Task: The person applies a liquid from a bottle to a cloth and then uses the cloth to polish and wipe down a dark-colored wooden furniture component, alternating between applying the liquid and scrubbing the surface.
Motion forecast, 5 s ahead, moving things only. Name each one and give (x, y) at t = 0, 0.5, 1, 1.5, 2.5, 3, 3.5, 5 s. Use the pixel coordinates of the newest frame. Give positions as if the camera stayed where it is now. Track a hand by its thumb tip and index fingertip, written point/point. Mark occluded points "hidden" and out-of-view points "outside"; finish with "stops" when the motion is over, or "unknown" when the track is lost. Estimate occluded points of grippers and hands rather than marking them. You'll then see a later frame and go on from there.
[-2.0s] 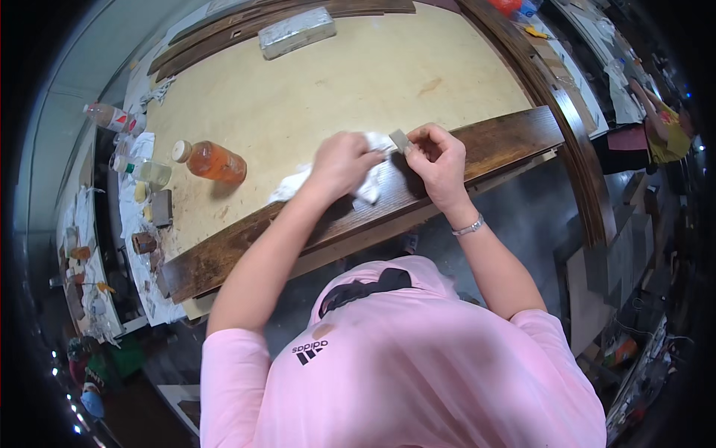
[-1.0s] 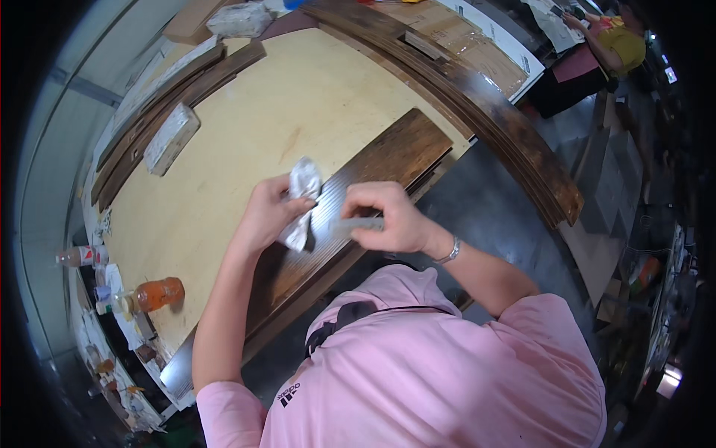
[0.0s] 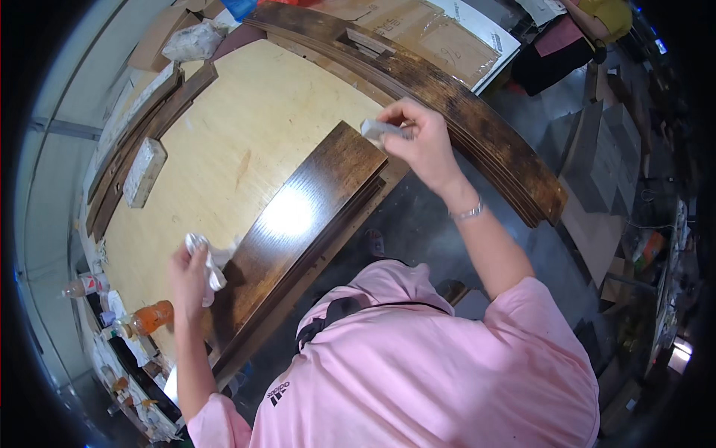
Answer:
white cloth rag: (209, 264) (225, 271) (224, 268) (228, 269) (172, 348) (172, 348) (171, 348) (183, 382)
small grey sanding block: (383, 131) (397, 140) (408, 167) (380, 182) (191, 394) (185, 405) (193, 396) (220, 283)
dark wooden board with rectangular cutout: (263, 246) (263, 246) (263, 246) (263, 246) (263, 246) (263, 246) (263, 246) (243, 296)
left hand: (205, 245)/(209, 252) (217, 252)/(222, 258) (216, 251)/(220, 254) (220, 251)/(223, 253) (167, 348)/(169, 343) (168, 347)/(169, 339) (167, 348)/(168, 340) (188, 378)/(173, 371)
right hand: (383, 140)/(380, 127) (395, 148)/(391, 135) (404, 170)/(415, 164) (377, 187)/(383, 176) (203, 394)/(194, 396) (194, 408)/(190, 407) (203, 396)/(197, 397) (211, 281)/(215, 276)

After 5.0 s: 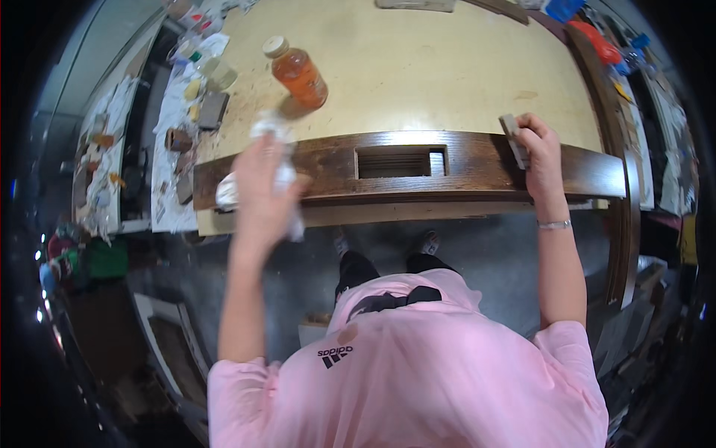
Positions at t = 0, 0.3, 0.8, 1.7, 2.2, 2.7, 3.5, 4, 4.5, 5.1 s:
white cloth rag: (268, 174) (221, 227) (239, 183) (356, 200) (285, 177) (208, 180) (371, 148) stops
small grey sanding block: (514, 140) (516, 142) (514, 138) (515, 140) (517, 140) (514, 142) (555, 195) (533, 213) (512, 214) (503, 218)
left hand: (282, 175)/(277, 147) (205, 204)/(202, 188) (232, 179)/(236, 170) (335, 221)/(345, 209) (272, 192)/(271, 181) (214, 190)/(214, 186) (372, 145)/(373, 138) stops
right hand: (516, 131)/(510, 130) (518, 133)/(511, 131) (517, 128)/(512, 126) (519, 130)/(513, 129) (519, 129)/(515, 127) (516, 132)/(512, 129) (552, 196)/(560, 193) (529, 213)/(540, 212) (510, 215)/(522, 213) (505, 216)/(516, 213)

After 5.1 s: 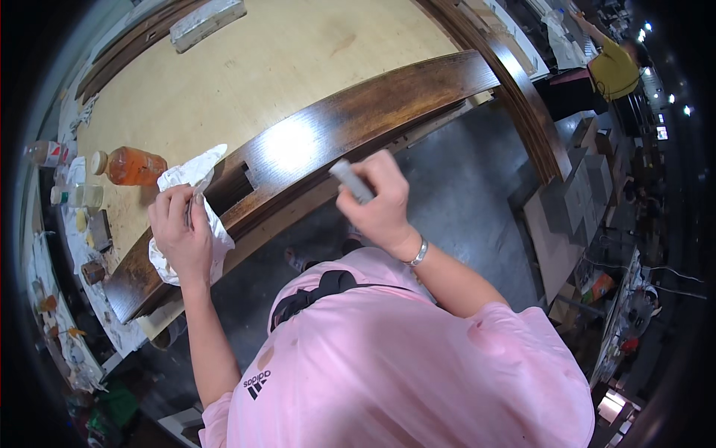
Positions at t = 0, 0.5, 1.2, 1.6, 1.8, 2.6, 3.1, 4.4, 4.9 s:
small grey sanding block: (352, 181) (418, 129) (444, 116) (446, 113) (451, 113) (432, 130) (433, 120) (376, 152) (384, 152)
right hand: (355, 178)/(363, 169) (413, 134)/(424, 130) (440, 118)/(451, 118) (436, 119)/(446, 118) (442, 119)/(451, 117) (432, 131)/(440, 123) (428, 129)/(433, 118) (379, 158)/(382, 148) (376, 161)/(386, 153)

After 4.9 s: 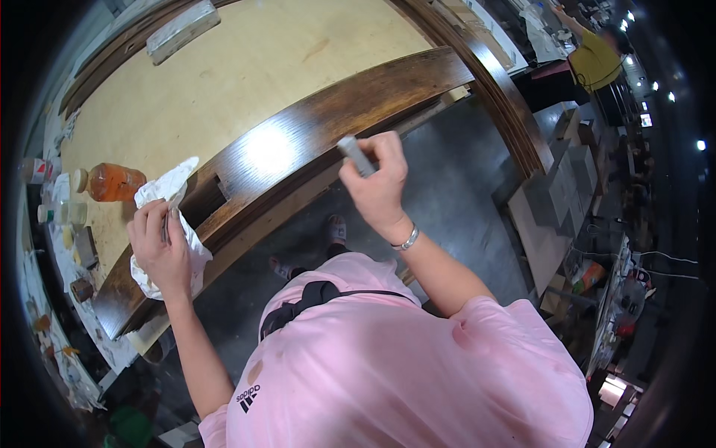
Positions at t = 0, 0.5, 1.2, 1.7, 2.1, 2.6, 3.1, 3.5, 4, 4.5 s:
white cloth rag: (177, 221) (177, 223) (173, 228) (173, 232) (169, 231) (172, 230) (177, 223) (176, 222) (128, 298) (132, 293)
small grey sanding block: (356, 156) (402, 124) (436, 102) (450, 95) (439, 102) (433, 100) (359, 155) (373, 140) (266, 213) (342, 161)
right hand: (348, 165)/(358, 157) (395, 130)/(407, 125) (425, 107)/(436, 106) (444, 98)/(454, 97) (442, 102)/(450, 100) (421, 109)/(430, 107) (355, 157)/(362, 148) (365, 147)/(373, 135) (273, 209)/(277, 198) (333, 171)/(340, 159)

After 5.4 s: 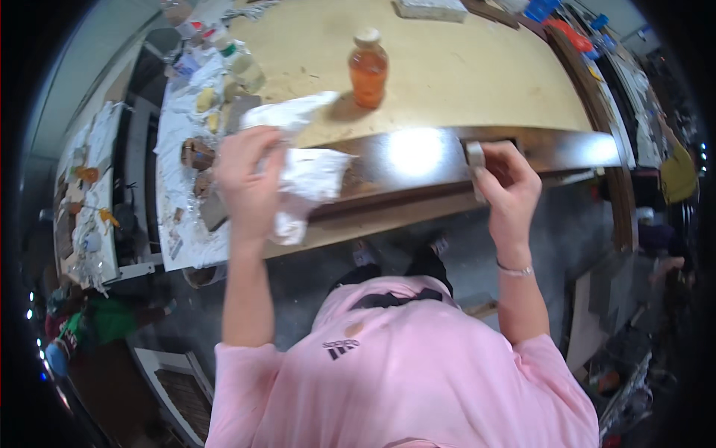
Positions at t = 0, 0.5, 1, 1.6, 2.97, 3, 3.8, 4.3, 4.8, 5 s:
white cloth rag: (300, 174) (241, 236) (245, 234) (294, 229) (363, 184) (322, 196) (428, 155) (353, 160) (384, 152) (282, 180)
small grey sanding block: (477, 168) (448, 194) (330, 207) (490, 134) (487, 113) (486, 112) (419, 111) (207, 178) stops
left hand: (274, 151)/(273, 138) (209, 221)/(203, 212) (215, 216)/(209, 208) (269, 202)/(266, 193) (334, 207)/(331, 193) (310, 214)/(307, 200) (388, 145)/(380, 119) (225, 183)/(213, 179) (379, 186)/(383, 143) (291, 202)/(288, 185)
right hand: (479, 170)/(480, 153) (450, 200)/(457, 189) (353, 216)/(344, 205) (491, 130)/(485, 121) (479, 102)/(469, 103) (479, 101)/(469, 103) (462, 128)/(445, 95) (393, 195)/(376, 173) (471, 117)/(471, 108) (463, 121)/(474, 134)

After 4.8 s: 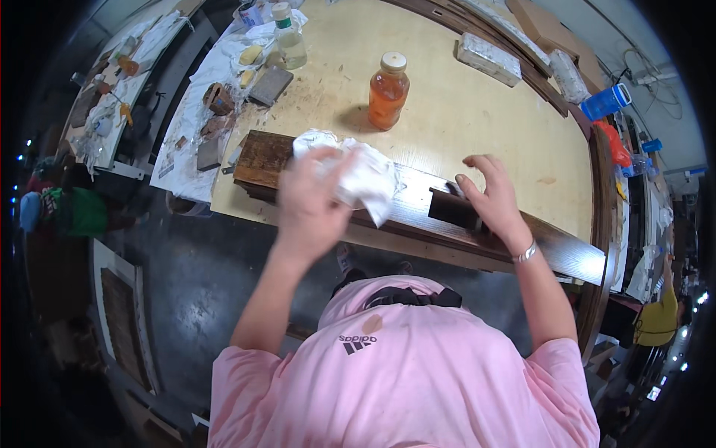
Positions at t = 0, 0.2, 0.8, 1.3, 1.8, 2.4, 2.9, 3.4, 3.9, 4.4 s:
white cloth rag: (358, 174) (269, 158) (221, 150) (364, 196) (443, 182) (566, 256) (538, 250) (559, 256) (536, 242) (552, 249)
dark wooden board with rectangular cutout: (475, 218) (470, 217) (477, 217) (481, 219) (497, 225) (481, 220) (479, 218) (467, 218) stops
left hand: (341, 200)/(358, 165) (268, 180)/(271, 164) (225, 145)/(213, 118) (329, 182)/(347, 157) (428, 185)/(437, 163) (407, 164)/(391, 165) (409, 165)/(395, 165) (390, 163)/(381, 161) stops
right hand: (459, 178)/(466, 170) (454, 178)/(461, 195) (452, 175)/(459, 197) (452, 176)/(459, 194) (447, 182)/(449, 152) (554, 255)/(563, 236) (532, 255)/(538, 234) (552, 254)/(562, 236) (534, 223)/(532, 210) (544, 229)/(540, 215)

